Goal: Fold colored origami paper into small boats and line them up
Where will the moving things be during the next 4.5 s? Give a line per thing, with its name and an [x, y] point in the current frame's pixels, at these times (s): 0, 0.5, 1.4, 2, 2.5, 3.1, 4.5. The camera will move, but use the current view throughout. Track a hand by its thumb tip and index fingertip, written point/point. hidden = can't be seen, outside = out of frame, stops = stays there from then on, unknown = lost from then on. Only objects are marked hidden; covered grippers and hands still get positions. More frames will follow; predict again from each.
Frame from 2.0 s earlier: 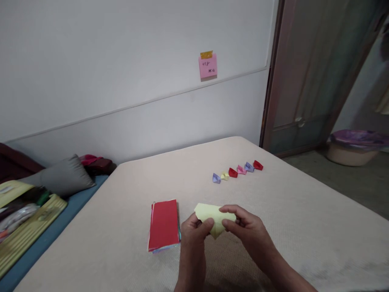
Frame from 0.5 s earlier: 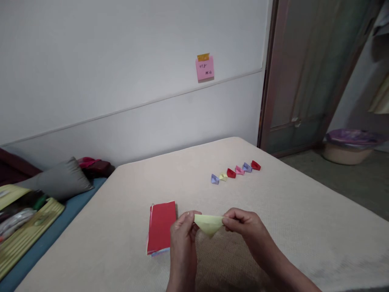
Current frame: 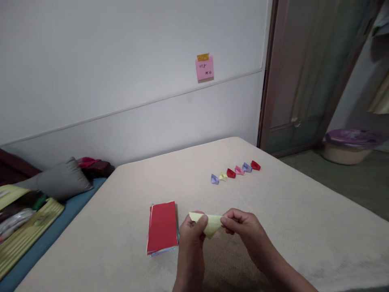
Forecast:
pale yellow origami paper: [210, 224] [211, 221] [215, 221] [217, 226] [218, 226] [217, 224] [217, 215]
left hand: [204, 215]/[206, 218] [212, 220]/[213, 221] [216, 223]/[219, 226] [207, 214]/[216, 229] [213, 224]/[213, 227] [210, 222]/[209, 216] [215, 220]/[216, 224]
right hand: [222, 217]/[226, 228] [223, 220]/[220, 219] [222, 224]/[226, 229] [222, 222]/[225, 232] [222, 225]/[223, 230] [223, 222]/[218, 225] [223, 220]/[221, 220]

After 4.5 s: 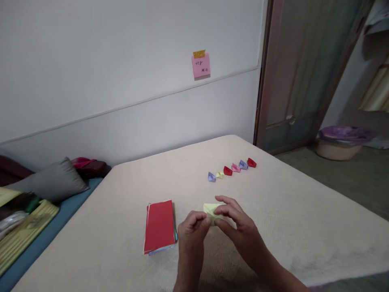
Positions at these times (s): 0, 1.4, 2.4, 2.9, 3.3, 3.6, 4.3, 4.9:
pale yellow origami paper: [213, 213] [219, 219] [219, 222] [219, 222] [220, 227] [216, 232] [214, 226] [216, 226]
left hand: [211, 218]/[211, 221] [218, 229]/[221, 225] [212, 233]/[219, 228] [217, 231]/[225, 226] [214, 228]/[221, 223] [215, 219]/[214, 226] [207, 214]/[210, 219] [212, 222]/[206, 221]
right hand: [218, 218]/[216, 218] [221, 219]/[218, 214] [226, 222]/[225, 226] [226, 221]/[224, 225] [223, 224]/[220, 227] [217, 221]/[220, 232] [217, 216]/[221, 229] [217, 216]/[215, 214]

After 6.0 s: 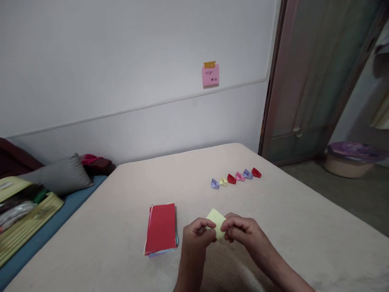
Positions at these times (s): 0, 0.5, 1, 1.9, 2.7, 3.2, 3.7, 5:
pale yellow origami paper: [217, 223] [218, 225] [217, 224] [215, 227] [212, 229] [213, 224] [213, 220] [222, 229]
left hand: [213, 232]/[215, 227] [211, 222]/[207, 214] [218, 228]/[211, 212] [216, 228]/[216, 234] [206, 217]/[205, 230] [214, 225]/[203, 212] [209, 223]/[201, 205] [215, 224]/[217, 216]
right hand: [227, 230]/[225, 234] [224, 224]/[232, 227] [222, 228]/[218, 221] [220, 228]/[218, 232] [222, 224]/[228, 234] [223, 221]/[231, 233] [225, 222]/[224, 223] [223, 226]/[228, 235]

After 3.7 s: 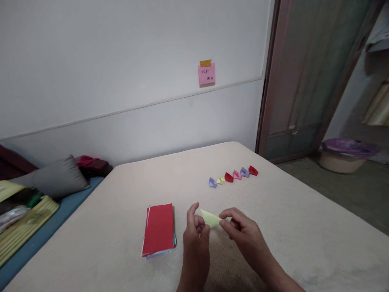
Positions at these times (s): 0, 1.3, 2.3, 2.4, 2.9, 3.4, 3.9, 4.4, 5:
pale yellow origami paper: [210, 219] [219, 228] [218, 230] [219, 229] [218, 227] stops
left hand: [206, 222]/[198, 205] [212, 223]/[214, 216] [213, 227]/[210, 222] [213, 227]/[209, 219] [210, 225]/[206, 219] [221, 231]/[212, 219] [223, 234]/[215, 215] [222, 234]/[217, 222] [221, 234]/[215, 228]
right hand: [222, 220]/[221, 221] [220, 225]/[225, 234] [221, 226]/[224, 222] [222, 225]/[225, 222] [222, 222]/[229, 223] [221, 221]/[226, 223] [222, 222]/[227, 221] [222, 223]/[227, 222] [222, 226]/[228, 225]

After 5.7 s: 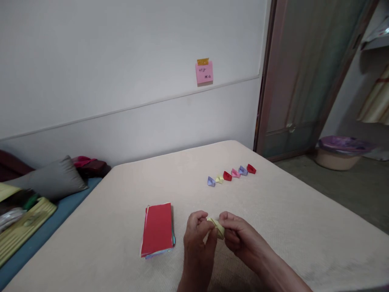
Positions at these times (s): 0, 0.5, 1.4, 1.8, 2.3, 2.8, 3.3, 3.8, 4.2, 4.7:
pale yellow origami paper: [216, 226] [214, 224] [211, 223] [211, 223] [211, 223] [211, 224] [211, 224] [210, 222] [209, 223] [212, 221]
left hand: [212, 228]/[219, 231] [208, 223]/[214, 226] [208, 226]/[217, 230] [206, 227]/[215, 233] [207, 228]/[216, 234] [208, 228]/[216, 236] [206, 224]/[210, 227] [205, 224]/[209, 227] [204, 224]/[208, 224] [209, 225]/[205, 214]
right hand: [219, 221]/[226, 224] [218, 221]/[216, 217] [220, 226]/[210, 224] [220, 226]/[214, 226] [219, 228]/[216, 232] [221, 229]/[217, 233] [214, 227]/[213, 211] stops

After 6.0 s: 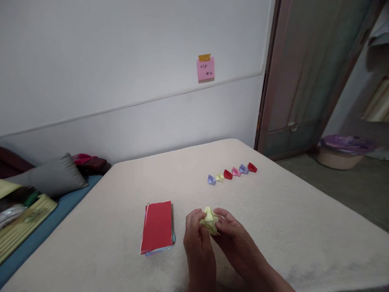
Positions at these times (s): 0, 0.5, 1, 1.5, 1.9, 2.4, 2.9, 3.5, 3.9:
left hand: [202, 222]/[207, 215] [204, 222]/[209, 214] [207, 222]/[213, 221] [205, 224]/[211, 223] [208, 224]/[214, 223] [203, 221]/[210, 223] [205, 227]/[215, 229] stops
right hand: [218, 223]/[217, 213] [218, 219]/[215, 208] [218, 217]/[214, 212] [217, 218]/[213, 211] [217, 217]/[213, 212] [216, 219]/[214, 213] [218, 229]/[210, 225] [219, 226]/[214, 229] [220, 225]/[215, 226]

